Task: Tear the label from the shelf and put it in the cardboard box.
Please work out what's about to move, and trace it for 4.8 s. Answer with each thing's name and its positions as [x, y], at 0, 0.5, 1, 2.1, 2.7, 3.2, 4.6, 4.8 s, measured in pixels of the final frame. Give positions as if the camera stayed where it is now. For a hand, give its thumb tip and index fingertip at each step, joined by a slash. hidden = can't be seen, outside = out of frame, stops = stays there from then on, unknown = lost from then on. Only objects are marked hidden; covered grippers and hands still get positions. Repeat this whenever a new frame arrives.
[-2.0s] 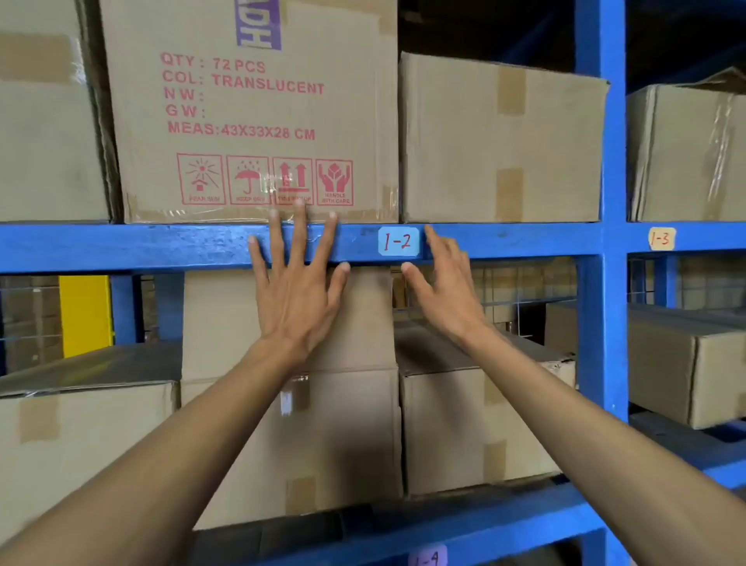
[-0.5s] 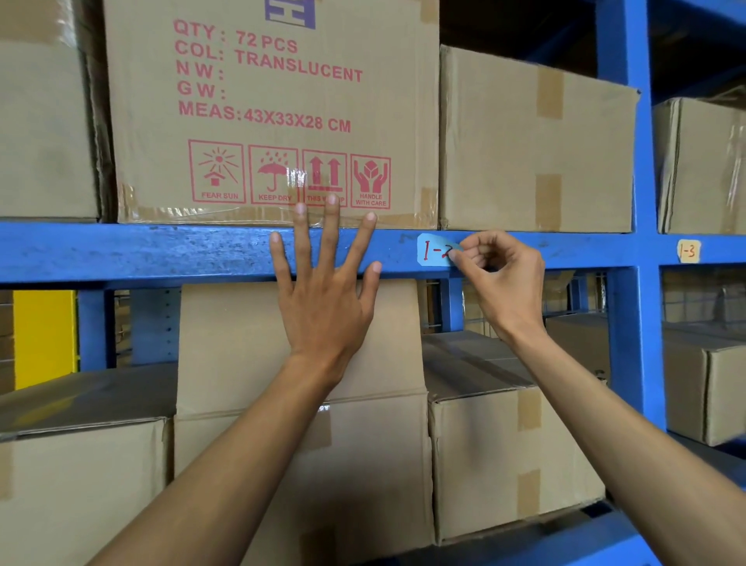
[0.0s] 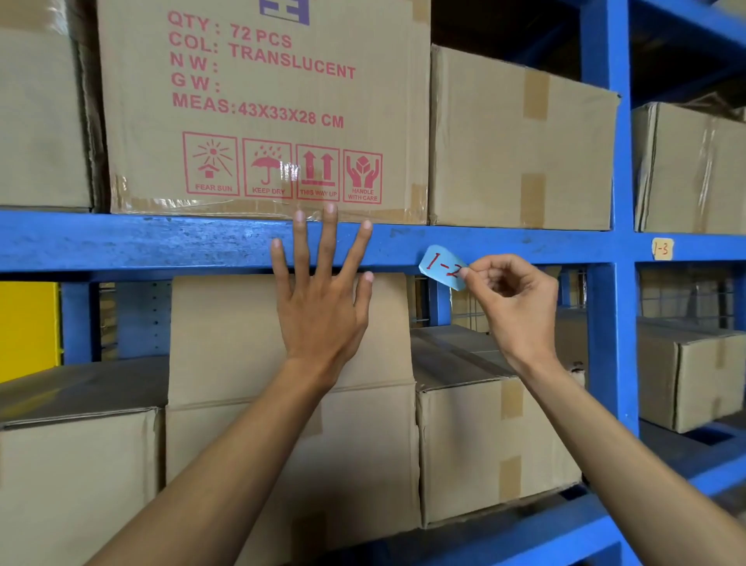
light blue 1-2 label: [444, 267] [520, 427] [595, 555] outside outside outside outside outside
left hand: [364, 271]/[361, 222] [486, 457]/[476, 410] [550, 560]/[543, 511] outside outside outside outside outside
right hand: [464, 272]/[470, 269] [546, 436]/[546, 440] [627, 563]/[632, 565] outside outside outside outside outside

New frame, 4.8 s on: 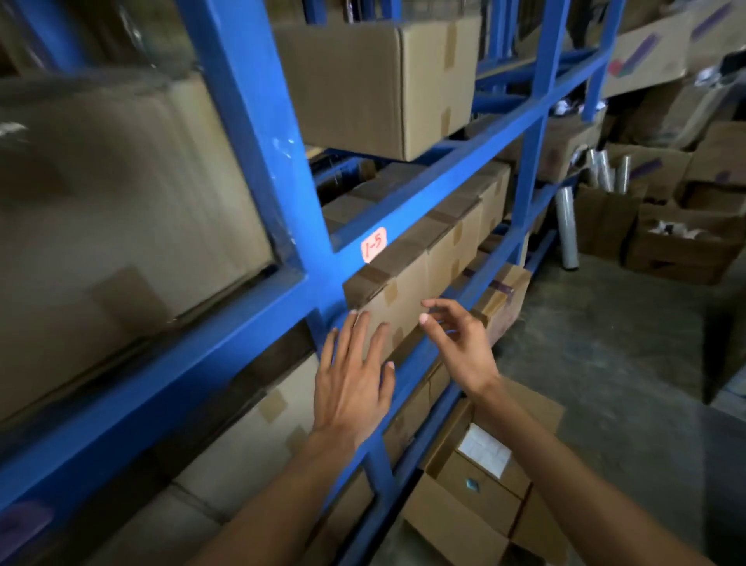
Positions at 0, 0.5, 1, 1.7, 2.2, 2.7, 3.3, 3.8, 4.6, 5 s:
purple 1-4 label: [21, 525] [21, 525] [21, 525] [73, 489] [92, 490] [285, 418] [478, 435] [486, 474] [491, 476] [459, 457]
left hand: [386, 363]/[380, 327] [157, 505]/[139, 421] outside outside outside [100, 562]/[96, 485] [403, 437]/[410, 408] [414, 400]/[418, 371] stops
right hand: [422, 315]/[420, 306] [231, 409]/[229, 383] outside/[38, 474] [10, 522]/[26, 501] [24, 564]/outside [268, 460]/[259, 471] [496, 433]/[492, 431] [501, 454]/[494, 450] [497, 442]/[504, 450] [499, 444]/[504, 446]

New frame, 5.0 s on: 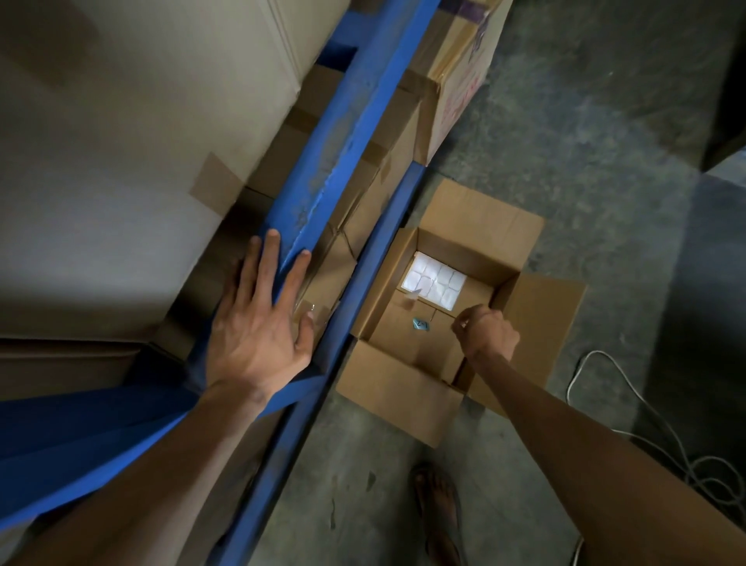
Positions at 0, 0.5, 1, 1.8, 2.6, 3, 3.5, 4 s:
salmon pink 1-5 label: hidden hidden hidden hidden [339, 246] [432, 344] [436, 328] [417, 320]
left hand: [305, 314]/[294, 253] [313, 329]/[301, 254] outside unknown
right hand: [459, 319]/[466, 318] [412, 296]/[409, 293] unknown

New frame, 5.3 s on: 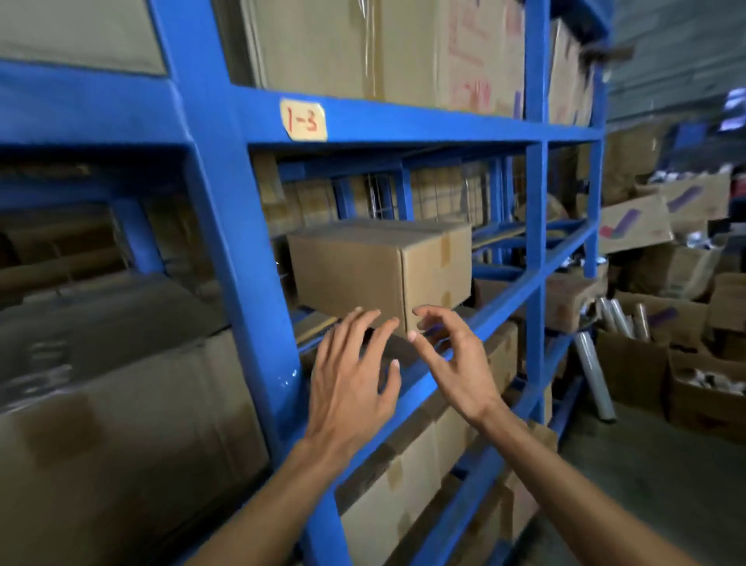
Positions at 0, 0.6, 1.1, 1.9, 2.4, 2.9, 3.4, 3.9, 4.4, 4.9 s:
pale orange 1-3 label: [303, 120] [303, 120] [300, 122] [353, 172] [427, 318] [455, 449] outside outside outside outside
left hand: [392, 361]/[390, 322] [263, 250]/[275, 172] [259, 235]/[245, 166] [261, 245]/[254, 181] [376, 418]/[375, 358] [375, 480]/[384, 417] [416, 557]/[424, 501] outside outside outside
right hand: [408, 333]/[412, 315] [313, 130]/[338, 98] [321, 113]/[320, 118] [367, 168]/[361, 166] [437, 316]/[436, 315] [464, 453]/[461, 448] outside/[504, 561] outside outside outside

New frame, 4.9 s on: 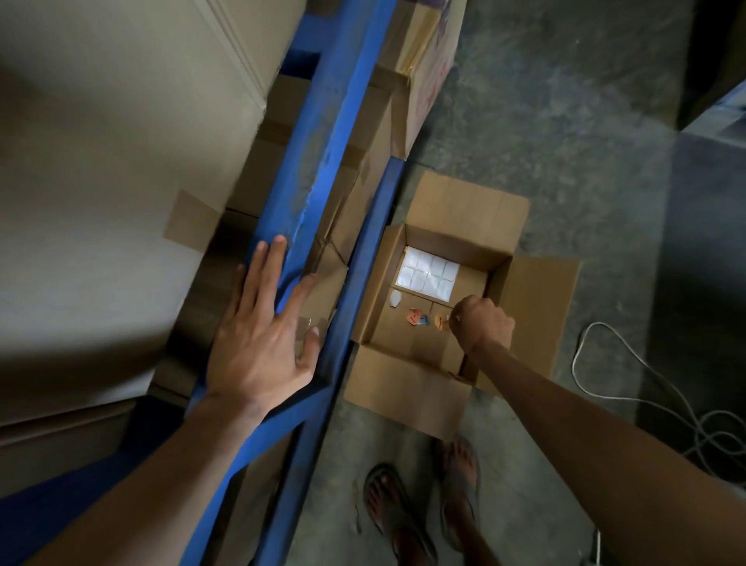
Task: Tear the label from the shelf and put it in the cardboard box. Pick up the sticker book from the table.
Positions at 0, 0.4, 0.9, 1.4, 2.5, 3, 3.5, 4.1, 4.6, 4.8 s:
pale orange 1-3 label: [442, 322] [440, 357] [440, 357] [440, 357] hidden hidden hidden hidden hidden hidden
left hand: [310, 328]/[303, 276] [309, 329]/[301, 278] [325, 338]/[311, 267] [579, 469]/[561, 326] unknown
right hand: [459, 316]/[462, 313] [461, 320]/[462, 315] [442, 320]/[446, 305] outside unknown

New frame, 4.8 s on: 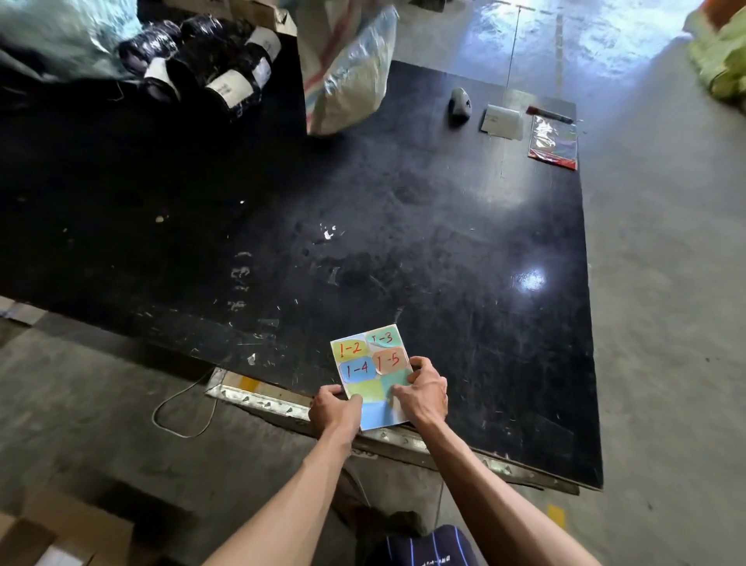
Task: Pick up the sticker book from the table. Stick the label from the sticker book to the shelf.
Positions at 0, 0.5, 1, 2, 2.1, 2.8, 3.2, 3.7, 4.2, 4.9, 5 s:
multicolored sticker book sheet: [374, 377] [328, 342] [30, 354] hidden hidden hidden hidden hidden hidden hidden hidden
mint green 1-3 label: [382, 338] [336, 292] outside hidden hidden hidden hidden hidden hidden hidden hidden
left hand: [357, 399]/[347, 389] [296, 362]/[298, 356] outside unknown
right hand: [394, 386]/[406, 364] [341, 321]/[340, 323] [42, 310]/[46, 309] unknown

